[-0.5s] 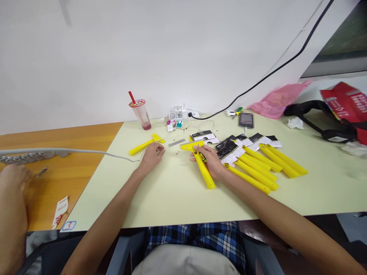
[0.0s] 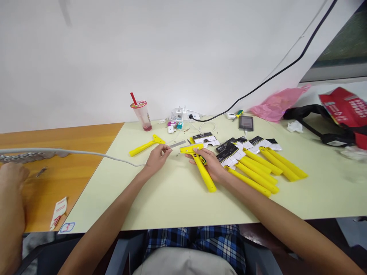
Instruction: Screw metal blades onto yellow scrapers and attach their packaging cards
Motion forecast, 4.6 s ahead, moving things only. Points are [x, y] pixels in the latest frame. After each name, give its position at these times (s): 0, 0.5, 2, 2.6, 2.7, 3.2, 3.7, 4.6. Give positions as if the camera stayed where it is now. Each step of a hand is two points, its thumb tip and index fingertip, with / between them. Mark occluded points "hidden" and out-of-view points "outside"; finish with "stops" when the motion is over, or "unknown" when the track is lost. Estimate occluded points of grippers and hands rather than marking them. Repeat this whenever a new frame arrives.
yellow scraper: [201, 167] [197, 168] [200, 156] [200, 143] [200, 143] [177, 151] [171, 159] [179, 169]
green and yellow screwdriver: [202, 160] [200, 161] [206, 155] [207, 152] [207, 152] [207, 149] [204, 142] [189, 146]
left hand: [171, 149]/[170, 151] [182, 156]/[180, 158] [200, 160]/[201, 140] [195, 160]/[203, 142] [194, 159]/[203, 143] [184, 148]/[177, 133] [175, 158]/[176, 144] [182, 167]/[185, 155]
right hand: [192, 149]/[194, 151] [190, 150]/[188, 149] [201, 145]/[202, 145] [206, 148]/[209, 147] [204, 148]/[207, 146] [197, 145]/[200, 145] [196, 145]/[198, 148] [182, 148]/[190, 158]

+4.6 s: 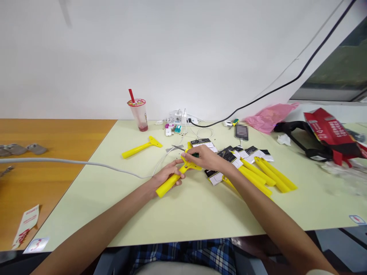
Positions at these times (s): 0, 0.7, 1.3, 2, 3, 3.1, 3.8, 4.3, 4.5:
right hand: [183, 154]/[189, 165] [185, 159]/[188, 161] [189, 156]/[190, 159] [187, 157]/[188, 161] [185, 161]/[190, 162] stops

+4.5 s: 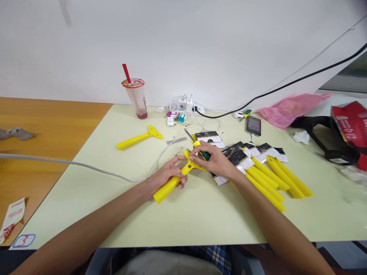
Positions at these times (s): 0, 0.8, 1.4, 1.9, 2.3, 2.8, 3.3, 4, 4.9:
yellow scraper: [178, 177] [179, 179] [179, 179] [176, 173] [172, 169] [171, 167] [172, 168] stops
green and yellow screwdriver: [199, 147] [200, 146] [200, 147] [208, 138] [212, 114] [203, 127] [201, 129] stops
left hand: [184, 176]/[187, 161] [187, 179]/[189, 163] [187, 179]/[188, 162] [180, 172]/[184, 157] [176, 165]/[178, 151] [176, 164]/[177, 150] [176, 165]/[178, 151] [177, 166]/[179, 151] [179, 168]/[180, 152]
right hand: [189, 158]/[191, 158] [191, 159]/[193, 159] [190, 162]/[194, 160] [201, 142]/[201, 133] [203, 121]/[208, 113] [199, 131]/[200, 126] [199, 131]/[198, 128] stops

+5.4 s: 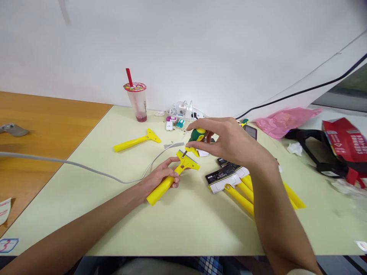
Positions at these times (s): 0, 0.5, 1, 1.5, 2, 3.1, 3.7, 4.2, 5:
green and yellow screwdriver: [195, 138] [189, 133] [191, 136] [192, 136] [191, 136] [187, 139] stops
right hand: [188, 144]/[187, 135] [187, 137]/[179, 122] [182, 141]/[177, 130] [183, 140]/[181, 134] [184, 142]/[180, 136] [185, 145]/[176, 136] [180, 146]/[178, 139] [180, 146]/[174, 137] [185, 146]/[174, 136]

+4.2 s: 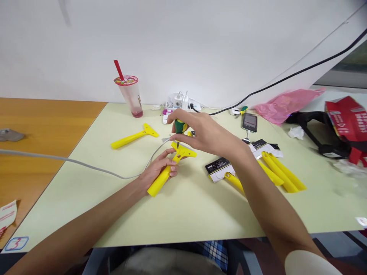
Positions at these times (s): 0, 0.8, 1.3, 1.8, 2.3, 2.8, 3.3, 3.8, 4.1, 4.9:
green and yellow screwdriver: [179, 129] [181, 129] [180, 127] [177, 121] [181, 125] [180, 127] stops
left hand: [177, 163]/[175, 150] [176, 161]/[172, 149] [176, 162]/[173, 148] [177, 164]/[176, 147] [176, 163]/[173, 147] [172, 158]/[170, 144] [172, 158]/[169, 144] [173, 160]/[169, 144] stops
right hand: [175, 136]/[168, 128] [180, 137]/[168, 127] [174, 128]/[162, 109] [173, 134]/[144, 112] [183, 126]/[161, 104] [172, 133]/[164, 125] [173, 138]/[169, 132] unknown

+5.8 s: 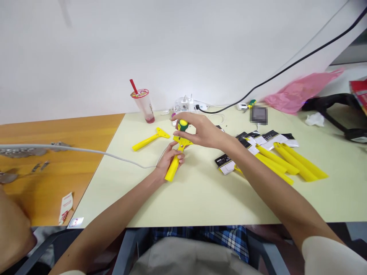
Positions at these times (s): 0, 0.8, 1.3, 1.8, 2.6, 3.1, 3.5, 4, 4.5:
yellow scraper: [176, 158] [173, 152] [162, 146] [154, 142] [158, 145] [175, 158] stops
green and yellow screwdriver: [182, 127] [183, 122] [189, 115] [187, 131] [202, 109] [217, 100] [211, 107] [200, 116] [199, 117]
left hand: [183, 152]/[177, 142] [179, 148]/[171, 137] [167, 140]/[159, 131] [157, 137]/[149, 126] [162, 139]/[155, 129] [180, 153]/[177, 142] stops
right hand: [176, 134]/[170, 122] [178, 129]/[174, 124] [182, 121]/[182, 115] [182, 135]/[184, 129] [193, 114]/[198, 107] [207, 101]/[213, 94] [202, 108]/[208, 101] [191, 119]/[198, 110] [190, 120]/[198, 112]

